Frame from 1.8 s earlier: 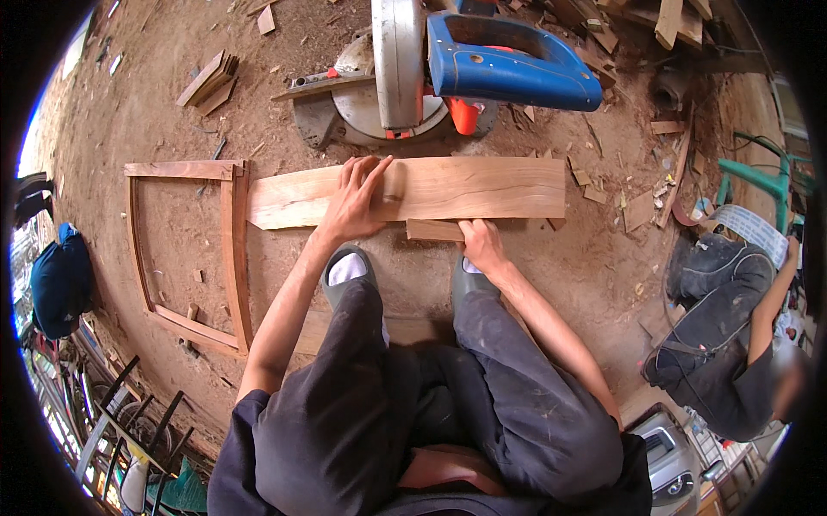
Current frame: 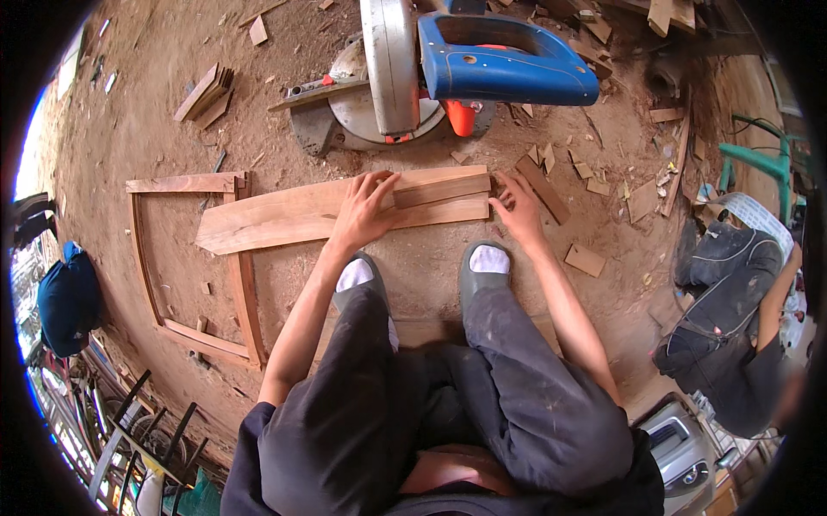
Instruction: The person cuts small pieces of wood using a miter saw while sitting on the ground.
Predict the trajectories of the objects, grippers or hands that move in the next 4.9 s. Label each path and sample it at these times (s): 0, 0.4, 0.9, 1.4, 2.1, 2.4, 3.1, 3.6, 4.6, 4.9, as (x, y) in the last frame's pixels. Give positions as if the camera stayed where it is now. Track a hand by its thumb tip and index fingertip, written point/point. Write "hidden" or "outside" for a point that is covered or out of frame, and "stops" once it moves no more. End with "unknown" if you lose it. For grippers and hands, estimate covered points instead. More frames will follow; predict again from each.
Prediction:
long wide wooden plank: (344, 210) (342, 210) (343, 211) (342, 211) (342, 210) (338, 212) (341, 147) (339, 150) (335, 133) (332, 133)
narrow brown wooden strip: (442, 191) (440, 184) (438, 179) (438, 179) (438, 180) (439, 182) (447, 107) (445, 110) hidden hidden
left hand: (398, 215)/(396, 176) (399, 198)/(394, 176) (399, 194)/(392, 173) (400, 194)/(392, 172) (396, 189)/(389, 172) (395, 193)/(389, 176) (403, 141)/(389, 105) (392, 167)/(397, 129) (396, 140)/(399, 118) (398, 139)/(400, 119)
right hand: (490, 201)/(498, 173) (484, 191)/(489, 173) (484, 187)/(487, 170) (484, 186)/(487, 170) (482, 186)/(487, 170) (493, 180)/(495, 169) (499, 99)/(502, 92) (494, 102)/(499, 102) (526, 81)/(518, 74) (526, 84)/(520, 79)

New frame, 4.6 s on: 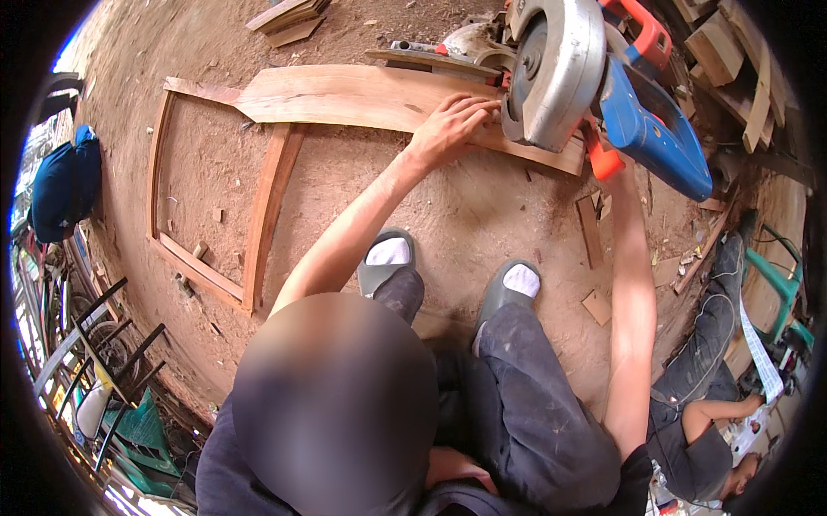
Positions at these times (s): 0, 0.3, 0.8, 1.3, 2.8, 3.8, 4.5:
narrow brown wooden strip: hidden hidden hidden (536, 123) (559, 124) (557, 124) hidden
left hand: (474, 134)/(488, 115) (478, 134)/(488, 117) (482, 143)/(491, 120) (467, 144)/(479, 111) (463, 144)/(472, 114) (462, 145)/(476, 114) (488, 150)/(486, 120)
right hand: (606, 126)/(599, 116) (604, 128)/(599, 120) (606, 140)/(602, 134) (580, 129)/(579, 127) (512, 96)/(515, 88) (582, 137)/(590, 130) (600, 124)/(590, 115)

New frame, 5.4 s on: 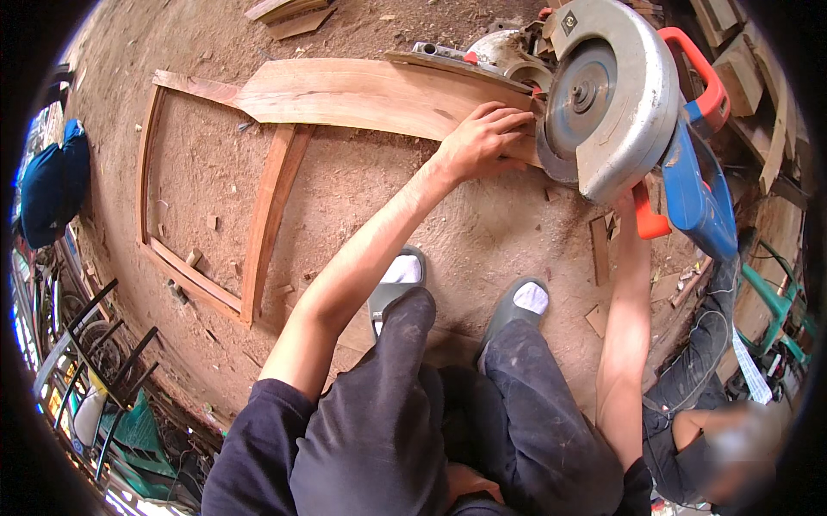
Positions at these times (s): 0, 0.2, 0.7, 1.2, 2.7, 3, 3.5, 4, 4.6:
long wide wooden plank: (424, 103) (426, 102) (428, 102) (425, 104) (403, 96) (400, 94) stops
miter saw with blue handle: (646, 123) (646, 123) (646, 123) (646, 123) (616, 133) stops
left hand: (521, 165)/(527, 131) (522, 165)/(532, 131) (486, 150)/(496, 75) (476, 146)/(492, 70) stops
right hand: (624, 155)/(621, 134) (616, 153)/(617, 140) (619, 148)/(612, 140) (611, 141)/(604, 133) (591, 242)/(630, 211) stops

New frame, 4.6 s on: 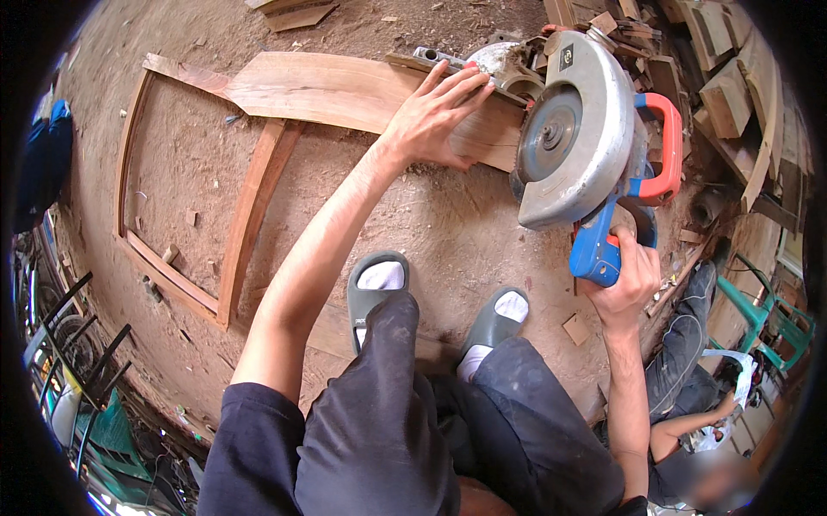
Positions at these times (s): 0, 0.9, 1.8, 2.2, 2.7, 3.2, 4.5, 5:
miter saw with blue handle: (610, 152) (601, 149) (595, 156) (594, 158) (598, 160) (596, 154) (590, 148) (589, 150)
left hand: (467, 156)/(495, 84) (462, 156)/(496, 86) (462, 155)/(495, 88) (461, 154)/(464, 101) (458, 152)/(467, 97) (456, 152)/(464, 100) (456, 156)/(459, 102) (454, 155)/(459, 104)
right hand: (584, 253)/(615, 228) (572, 253)/(604, 228) (570, 252)/(592, 223) (576, 245)/(586, 226) (575, 243)/(587, 233) (573, 244)/(584, 231) (570, 246)/(577, 230) (571, 245)/(577, 229)

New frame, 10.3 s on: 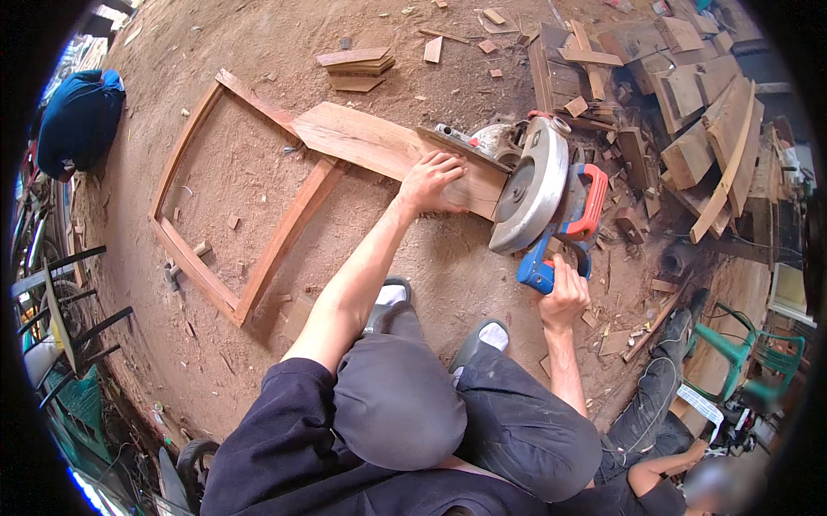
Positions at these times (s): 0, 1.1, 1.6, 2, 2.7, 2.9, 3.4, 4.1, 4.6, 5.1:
long wide wooden plank: (398, 155) (404, 154) (401, 156) (397, 165) (398, 169) (394, 168) (395, 166) (406, 173) stops
miter saw with blue handle: (553, 197) (585, 182) (583, 192) stops
short pale wooden slat: hidden (538, 234) (533, 255) (528, 274) (545, 267) (542, 272) (553, 288) (531, 304) (522, 306) (519, 309)
left hand: (462, 206)/(466, 171) (460, 205)/(464, 170) (433, 206)/(454, 175) (420, 218)/(446, 186) (426, 219)/(449, 186) (424, 218)/(447, 185) (442, 225)/(459, 194) (474, 282)/(472, 282) (468, 285)/(468, 287) (456, 286)/(459, 287)
right hand: (554, 272)/(558, 253) (599, 242)/(616, 210) (607, 230)/(624, 202) (575, 279)/(607, 276) (522, 260)/(531, 259) (518, 267)/(527, 265) (568, 316)/(568, 312) (544, 313)/(543, 310) (534, 315)/(533, 312) (525, 313)/(523, 309)

